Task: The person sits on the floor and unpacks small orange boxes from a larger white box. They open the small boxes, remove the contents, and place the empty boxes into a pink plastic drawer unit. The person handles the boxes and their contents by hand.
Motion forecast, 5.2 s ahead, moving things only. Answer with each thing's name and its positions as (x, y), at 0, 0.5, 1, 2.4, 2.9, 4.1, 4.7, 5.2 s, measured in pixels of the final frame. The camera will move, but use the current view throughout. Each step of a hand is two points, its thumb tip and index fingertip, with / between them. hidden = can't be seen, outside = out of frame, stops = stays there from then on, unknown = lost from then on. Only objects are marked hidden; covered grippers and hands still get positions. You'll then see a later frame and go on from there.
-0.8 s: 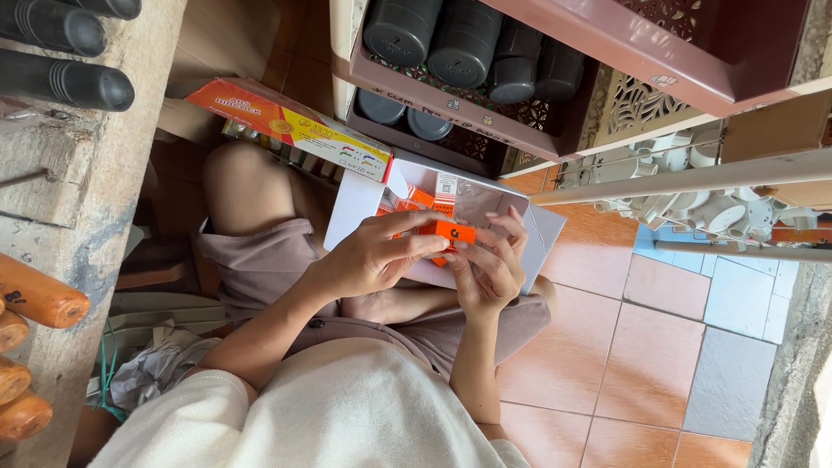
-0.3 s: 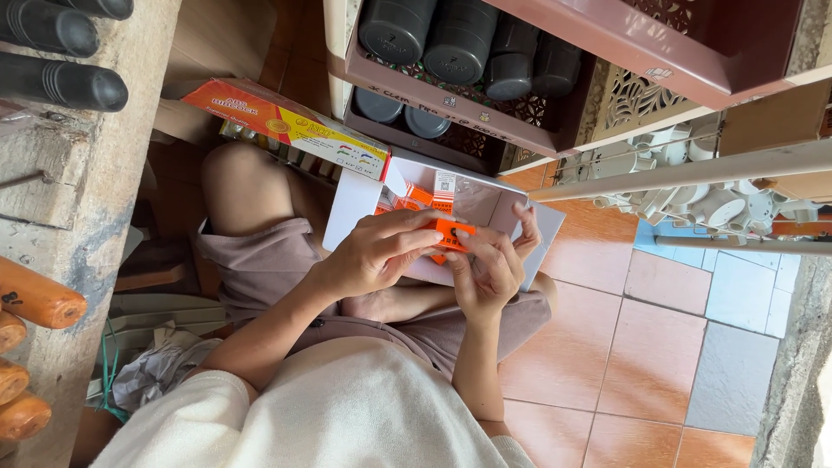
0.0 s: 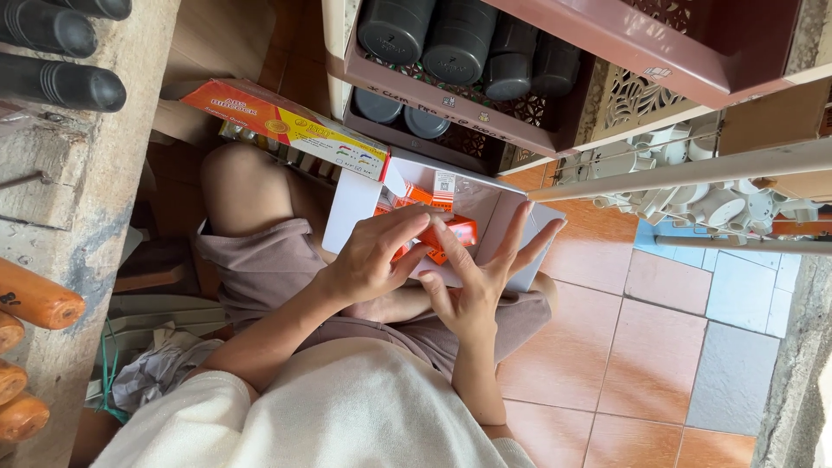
small orange and white box: (449, 234) (433, 218) (431, 218) (433, 188) (430, 202) (443, 202) (446, 201) (449, 199)
left hand: (430, 244)/(429, 217) (417, 225)/(418, 191) (444, 224)/(419, 188) (418, 195)/(392, 162) (406, 200)/(385, 182) (404, 203)/(393, 191) (402, 207)/(393, 200) (408, 203)/(400, 197)
right hand: (421, 267)/(433, 222) (414, 255)/(459, 195) (427, 238)/(444, 213) (459, 221)/(499, 174) (461, 212)/(491, 176) (485, 226)/(497, 200) (484, 229)/(500, 217) (478, 225)/(496, 216)

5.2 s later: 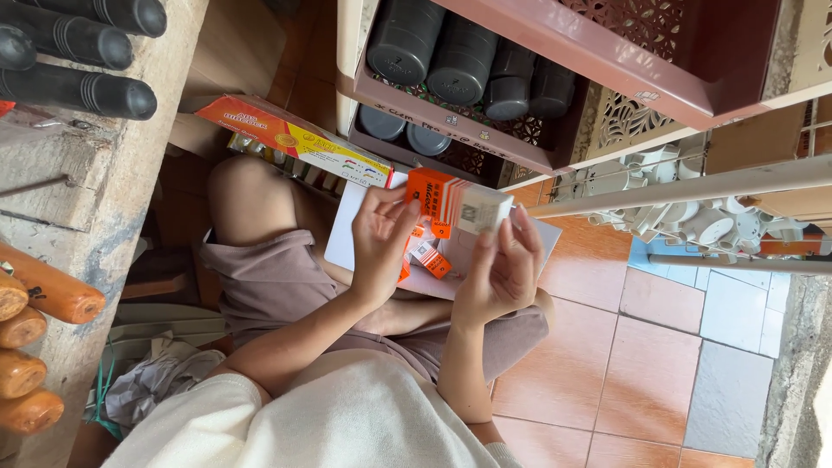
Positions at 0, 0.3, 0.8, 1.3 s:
small orange and white box: (458, 203) (447, 225) (442, 202) (459, 220)
left hand: (418, 206)/(411, 200) (422, 193)/(427, 217) (407, 193)/(397, 190) (436, 237)/(406, 204)
right hand: (485, 227)/(502, 220) (443, 242)/(451, 233) (468, 250)/(480, 225) (501, 254)/(505, 251)

